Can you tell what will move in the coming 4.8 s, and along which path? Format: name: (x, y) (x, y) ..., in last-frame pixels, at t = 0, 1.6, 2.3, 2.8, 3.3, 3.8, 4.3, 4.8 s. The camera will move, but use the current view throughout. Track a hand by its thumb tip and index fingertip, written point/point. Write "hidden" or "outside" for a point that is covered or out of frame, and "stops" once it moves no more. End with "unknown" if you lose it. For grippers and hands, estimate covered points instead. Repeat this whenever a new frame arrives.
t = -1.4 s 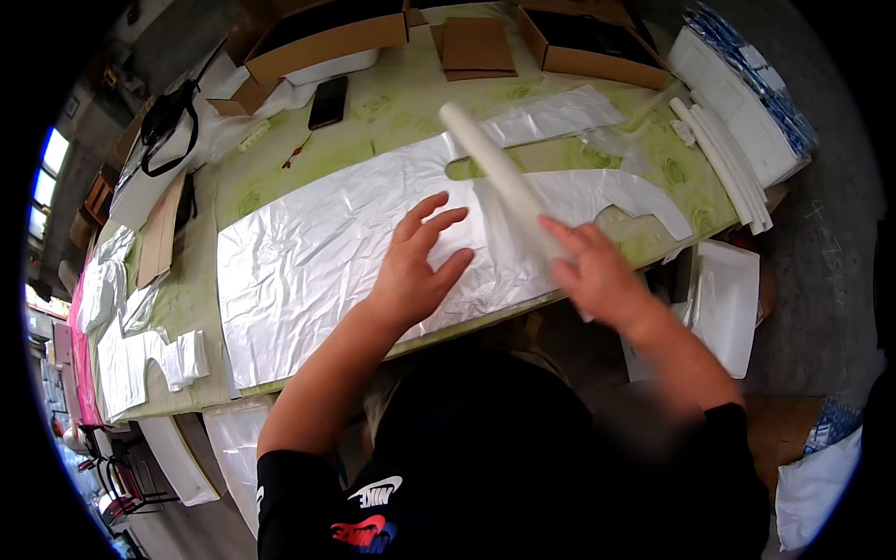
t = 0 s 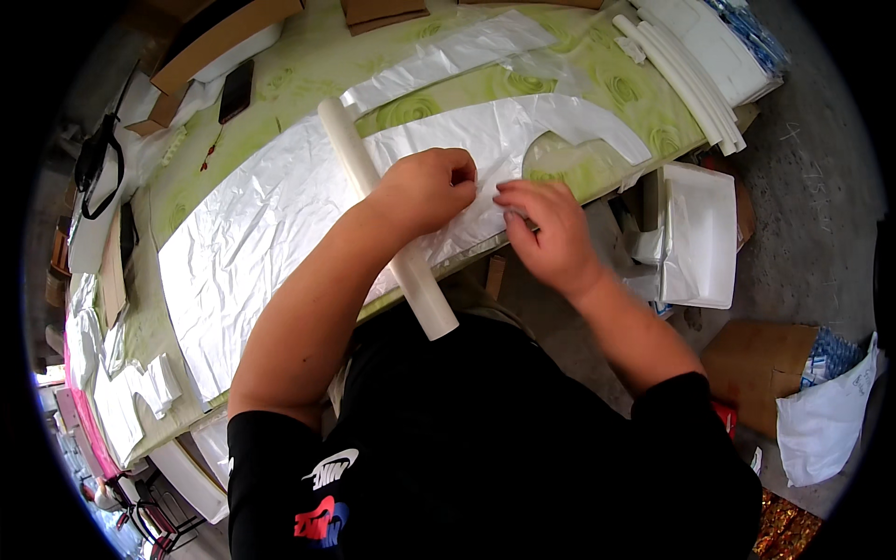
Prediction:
white foam tube: (384, 213) (369, 213) (355, 226) (368, 217) (334, 241) (302, 259) (299, 265) (291, 269)
thin white plastic apron: (357, 203) (315, 224) (301, 232) (303, 231) (301, 238) (283, 242) (284, 244) (276, 250)
left hand: (469, 188)/(465, 184) (356, 235)/(331, 185) (344, 234)/(318, 187) (361, 241)/(345, 187) (356, 242)/(348, 220) (329, 296)/(305, 260) (325, 299)/(302, 265) (287, 299)/(251, 272)
right hand: (510, 215)/(505, 201) (578, 117)/(594, 85) (401, 341)/(387, 306) (400, 332)/(383, 289) (383, 258)/(372, 227) (391, 96)/(407, 72) (422, 132)/(409, 97) (311, 305)/(278, 277)

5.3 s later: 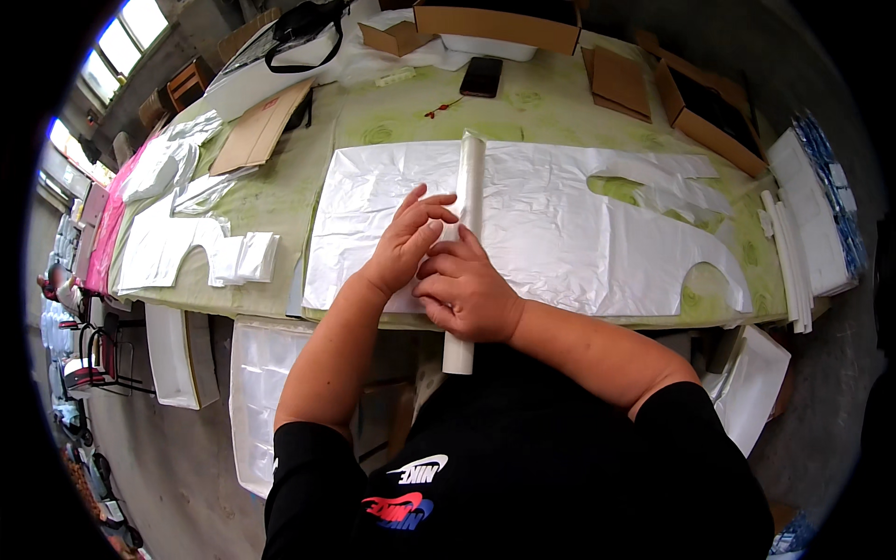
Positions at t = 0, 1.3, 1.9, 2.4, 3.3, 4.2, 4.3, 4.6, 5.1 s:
white foam tube: (466, 246) (318, 215) (493, 227) (540, 266) (561, 291) (616, 313) (589, 270) (578, 200) (594, 190)
thin white plastic apron: (462, 228) (322, 213) (487, 215) (529, 241) (546, 261) (536, 253) (539, 257) (538, 252) (547, 270)
left hand: (441, 226)/(459, 223) (333, 221)/(300, 184) (504, 204)/(441, 170) (485, 157)/(466, 139) (479, 168)/(471, 170) (534, 275)/(543, 231) (539, 351)/(557, 285) (522, 333)/(567, 294) (523, 330)/(548, 274)
right hand: (429, 304)/(425, 296) (498, 348)/(493, 338) (532, 331)/(534, 264) (578, 351)/(577, 289) (604, 382)/(613, 319) (659, 393)/(667, 356) (649, 336)/(654, 300) (623, 242)/(627, 212) (585, 320)/(571, 289)

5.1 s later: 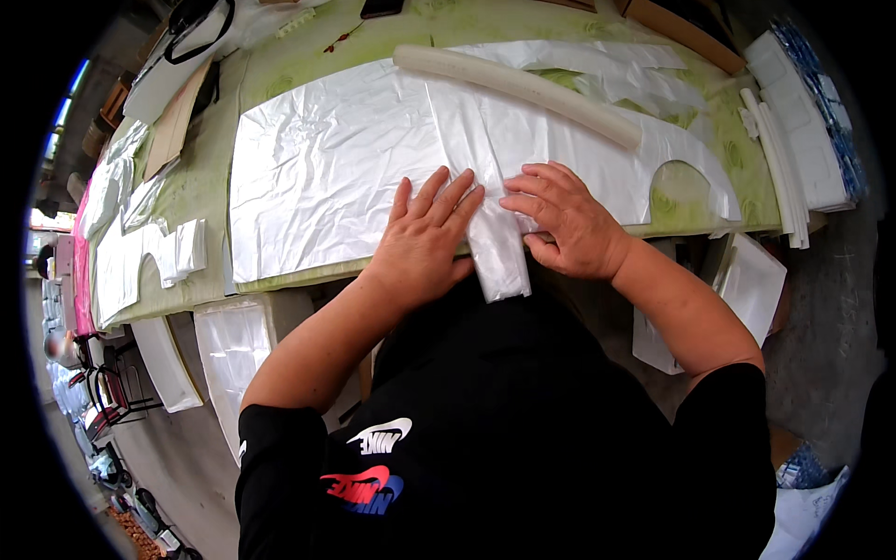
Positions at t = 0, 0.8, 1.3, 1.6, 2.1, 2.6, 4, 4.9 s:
thin white plastic apron: (477, 185) (478, 187) (472, 151) (465, 146) (466, 138) (482, 215) (466, 178) (466, 177)
left hand: (462, 256)/(479, 189) (485, 241)/(475, 186) (462, 191)/(451, 191) (457, 185)/(448, 187) (495, 208)/(478, 138) (454, 260)/(482, 218) (465, 210)/(460, 147) (444, 208)/(428, 153)
right hand: (533, 237)/(506, 203) (506, 211)/(504, 200) (480, 167)/(492, 157) (487, 166)/(491, 152) (486, 157)/(495, 140) (527, 265)/(516, 230) (494, 197)/(507, 196) (490, 206)/(507, 205)

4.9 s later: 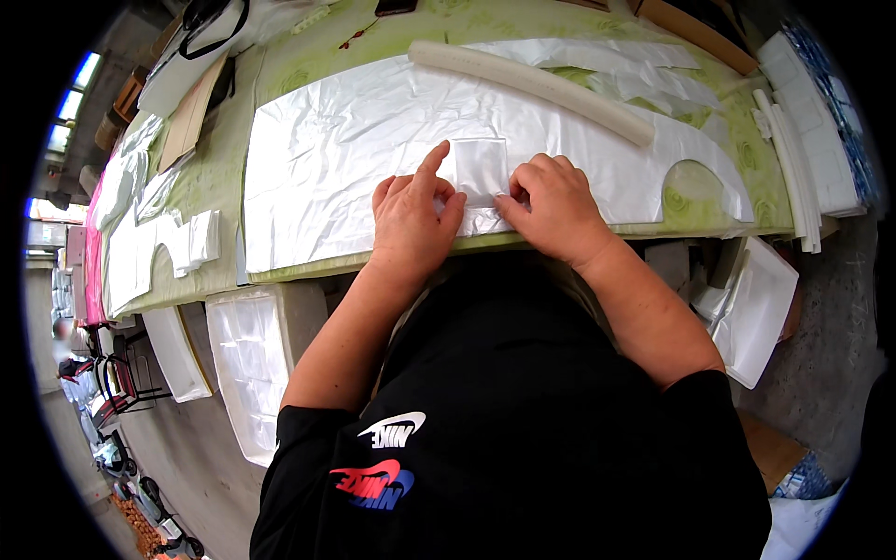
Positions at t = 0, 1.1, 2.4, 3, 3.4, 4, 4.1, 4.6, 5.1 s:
thin white plastic apron: (480, 172) (487, 175) (172, 258) (184, 243) stops
left hand: (458, 202)/(443, 147) (492, 219)/(478, 166) (162, 250)/(167, 240) (181, 230)/(170, 228) (188, 237)/(168, 229) (370, 206)/(365, 172) (373, 211)/(367, 177) (360, 232)/(355, 196) (345, 226)/(337, 191)
right hand: (504, 201)/(521, 200) (495, 178)/(495, 147) (468, 246)/(456, 233) (472, 243)/(463, 236) (467, 240)/(459, 231) (471, 242)/(461, 232) (473, 246)/(462, 236) (458, 259)/(447, 247) (607, 161)/(609, 120)

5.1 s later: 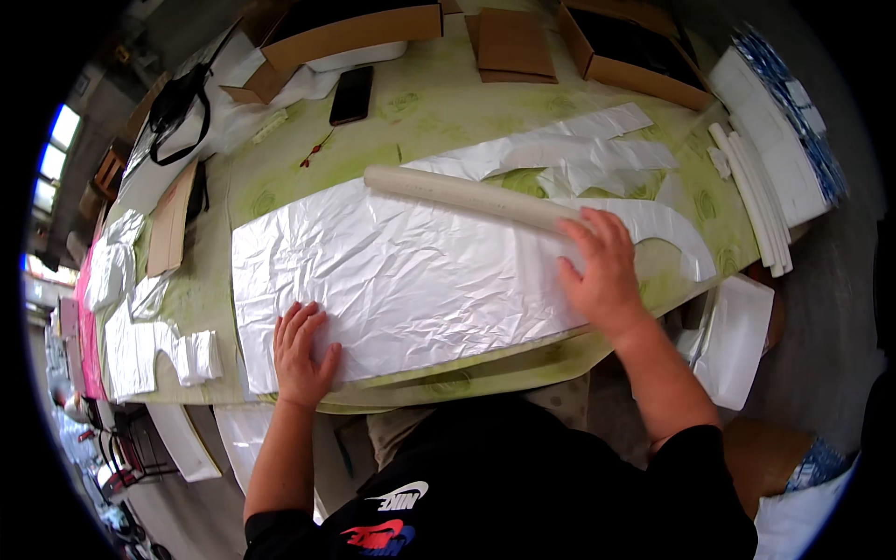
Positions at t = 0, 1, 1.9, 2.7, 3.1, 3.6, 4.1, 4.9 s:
white foam tube: (487, 197) (502, 264) (485, 257) (485, 257) (485, 257) (485, 257) (471, 265) (413, 272)
thin white plastic apron: (427, 263) (427, 263) (447, 246) (449, 239) (446, 260) (428, 264) (422, 259) (400, 257)
left hand: (334, 346)/(322, 315) (330, 335)/(320, 305) (578, 292)/(569, 278) (574, 211)/(563, 204) (462, 208)/(456, 190) (448, 293)/(444, 248) (449, 302)/(445, 243) (432, 305)/(422, 253)
right hand: (564, 263)/(562, 227) (522, 376)/(540, 317) (570, 385)/(574, 361) (564, 257)/(569, 214) (615, 248)/(624, 216) (553, 261)/(555, 236) (478, 372)/(471, 349) (432, 268)/(420, 231)

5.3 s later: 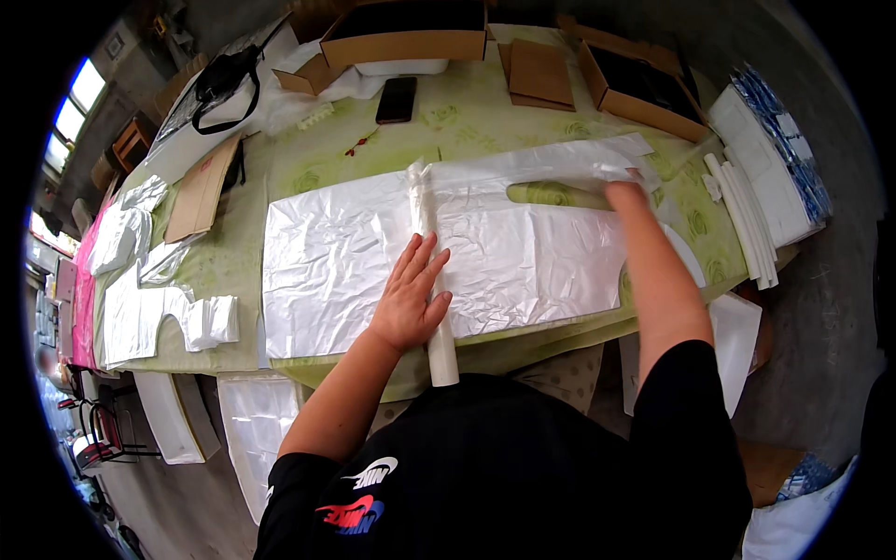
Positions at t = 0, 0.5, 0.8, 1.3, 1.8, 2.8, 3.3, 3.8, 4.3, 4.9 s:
white foam tube: (430, 270) (432, 270) (442, 265) (431, 267) (408, 269) (275, 267) (307, 265) (428, 275) (448, 279) (458, 279)
thin white plastic apron: (416, 252) (421, 253) (429, 254) (412, 259) (389, 260) (273, 267) (302, 261) (421, 267) (440, 268) (445, 262)
left hand: (444, 296)/(445, 255) (443, 295)/(445, 256) (453, 292)/(448, 249) (392, 257)/(405, 238) (342, 235)/(352, 226) (306, 295)/(280, 260) (302, 267)/(278, 230) (428, 261)/(403, 214) (426, 179)/(420, 151) (407, 186)/(400, 195)
right hand: (600, 166)/(608, 159) (523, 224)/(517, 196) (505, 188)/(514, 159) (408, 303)/(395, 291) (377, 329)/(373, 325) (448, 370)/(446, 366) (461, 368)/(455, 352) (450, 375)/(453, 300) (477, 377)/(468, 308) (501, 381)/(493, 308)

